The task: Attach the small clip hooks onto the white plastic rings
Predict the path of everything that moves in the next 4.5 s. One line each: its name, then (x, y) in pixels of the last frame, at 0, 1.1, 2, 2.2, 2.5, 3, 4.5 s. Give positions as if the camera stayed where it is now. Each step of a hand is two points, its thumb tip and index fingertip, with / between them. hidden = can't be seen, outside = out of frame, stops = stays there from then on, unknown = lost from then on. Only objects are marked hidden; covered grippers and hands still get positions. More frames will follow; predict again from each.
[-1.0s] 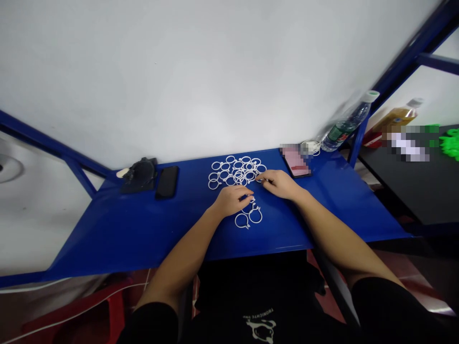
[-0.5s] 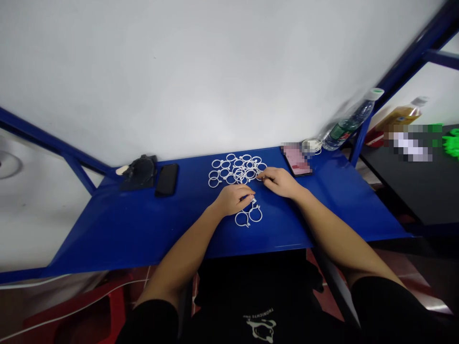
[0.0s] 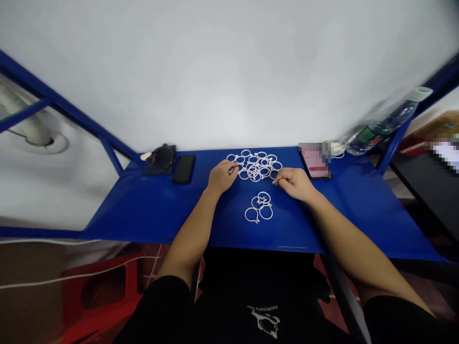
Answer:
white plastic ring: (275, 175) (274, 190) stops
white plastic ring: hidden hidden hidden hidden hidden (242, 179) (248, 191)
left hand: (236, 168)/(238, 166) (233, 167)/(235, 164) (235, 174)/(240, 174) (237, 176)/(242, 180) (243, 179)/(250, 181) (250, 178)/(250, 176) (235, 169)/(236, 165)
right hand: (280, 179)/(276, 185) (272, 188)/(272, 190) (280, 178)/(278, 170) (279, 178)/(280, 174) (281, 177)/(282, 175) (283, 176)/(282, 175) (284, 167)/(278, 159)

